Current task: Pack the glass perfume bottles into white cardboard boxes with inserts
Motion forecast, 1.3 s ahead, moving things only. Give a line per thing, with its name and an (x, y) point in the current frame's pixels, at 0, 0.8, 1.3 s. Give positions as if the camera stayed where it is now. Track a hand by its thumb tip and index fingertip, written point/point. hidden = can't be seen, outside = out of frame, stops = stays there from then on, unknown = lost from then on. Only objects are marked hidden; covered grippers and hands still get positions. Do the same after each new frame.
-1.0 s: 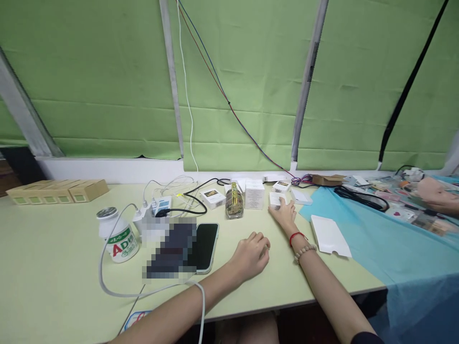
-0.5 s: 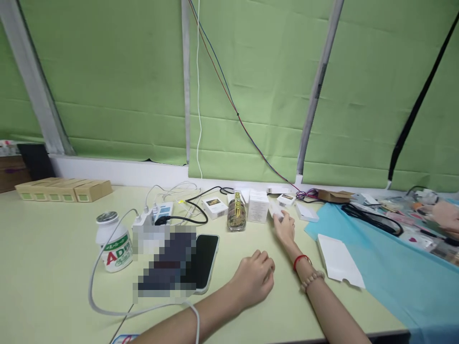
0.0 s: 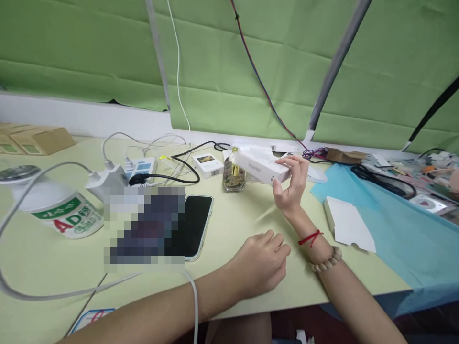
white perfume box with red flower picture: (260, 165) (252, 211) (246, 222)
left hand: (281, 260)/(281, 260) (291, 265)/(289, 265) (289, 270)/(288, 270)
right hand: (277, 179)/(280, 163) (255, 184)/(260, 202) (291, 181)/(296, 174)

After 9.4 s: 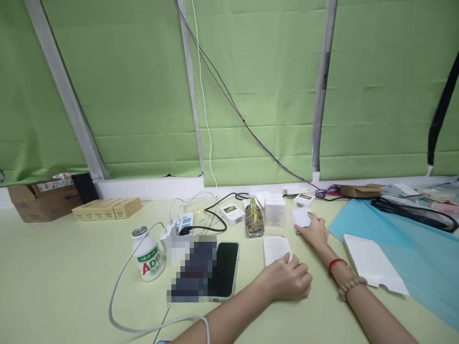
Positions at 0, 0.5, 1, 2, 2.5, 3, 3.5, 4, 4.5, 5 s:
white folded cardboard insert: (301, 218) (296, 196) (255, 223) (260, 233) (267, 229) (278, 224) stops
left hand: (305, 280)/(301, 277) (282, 232)/(275, 225) (261, 216)/(245, 212) unknown
right hand: (297, 224)/(309, 213) (302, 209)/(303, 201) (269, 241)/(263, 220) (267, 244)/(264, 219) (268, 240)/(269, 212) (285, 222)/(278, 206) (281, 218)/(275, 209) (279, 220)/(277, 208) (285, 218)/(277, 210) (284, 219)/(278, 210)

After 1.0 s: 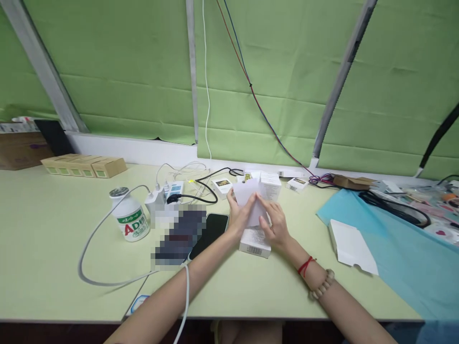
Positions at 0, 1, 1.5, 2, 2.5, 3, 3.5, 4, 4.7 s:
white folded cardboard insert: (247, 199) (251, 209) (260, 206) (271, 202) (269, 203) (271, 204) stops
right hand: (259, 218)/(256, 196) (257, 220)/(257, 196) (258, 217)/(263, 189) (279, 201)/(273, 186) (274, 197)/(269, 188) (272, 199)/(271, 187) (279, 198)/(271, 189) stops

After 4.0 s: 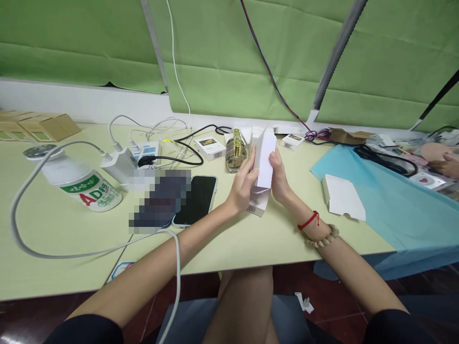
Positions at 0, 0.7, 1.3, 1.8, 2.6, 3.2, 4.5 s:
white perfume box with red flower picture: (259, 202) (259, 202) (259, 202) (259, 202) (259, 202) (260, 189) (266, 169)
white folded cardboard insert: (263, 160) (265, 161) (266, 159) (262, 165) (266, 161) (285, 155) (290, 151)
left hand: (259, 168)/(264, 148) (261, 169)/(259, 147) (267, 170)/(264, 149) (260, 167)/(258, 147) (257, 158)/(262, 163) (265, 195)/(254, 167) (267, 178)/(260, 154)
right hand: (270, 153)/(262, 143) (274, 152)/(261, 142) (265, 155)/(262, 143) (255, 166)/(260, 145) (259, 159)/(262, 153) (290, 143)/(284, 151) (311, 137)/(287, 142)

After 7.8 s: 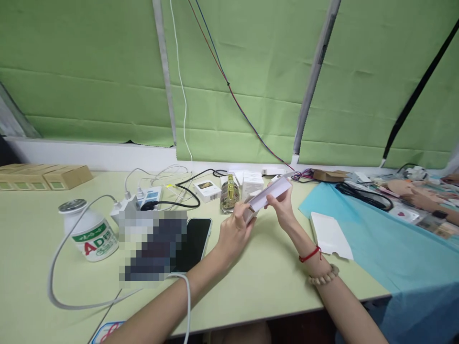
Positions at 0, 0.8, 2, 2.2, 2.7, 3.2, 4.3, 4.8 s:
white perfume box with red flower picture: (248, 214) (248, 211) (251, 203) (252, 208) (251, 210) (243, 215) (234, 231) (252, 264)
white folded cardboard insert: (270, 193) (268, 187) (267, 186) (263, 189) (257, 185) (242, 192) hidden hidden
left hand: (251, 216)/(247, 207) (254, 216)/(244, 196) (249, 213)/(244, 195) (248, 210)/(241, 195) (246, 207)/(234, 192) (233, 203)/(231, 192) (243, 222)/(253, 231) (259, 250)/(264, 278)
right hand: (265, 195)/(279, 183) (257, 198)/(282, 172) (264, 191)/(273, 177) (266, 189)/(278, 176) (267, 192)/(269, 181) (249, 205)/(252, 193) (250, 207)/(248, 203) (233, 212)/(238, 196)

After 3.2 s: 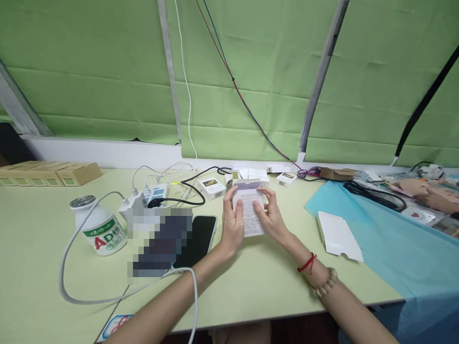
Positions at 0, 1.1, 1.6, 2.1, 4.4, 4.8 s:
white perfume box with red flower picture: (249, 212) (240, 228) (258, 261) hidden (257, 262) (259, 262)
glass perfume bottle with gold top: (234, 195) (234, 195) (234, 195) (233, 199) (241, 200) (248, 200)
left hand: (239, 200)/(236, 189) (249, 219)/(259, 229) (264, 248)/(270, 276) unknown
right hand: (255, 202)/(257, 190) (256, 204)/(253, 200) (239, 209)/(243, 193) (237, 208)/(242, 199) (243, 211)/(249, 213) (248, 201)/(254, 194)

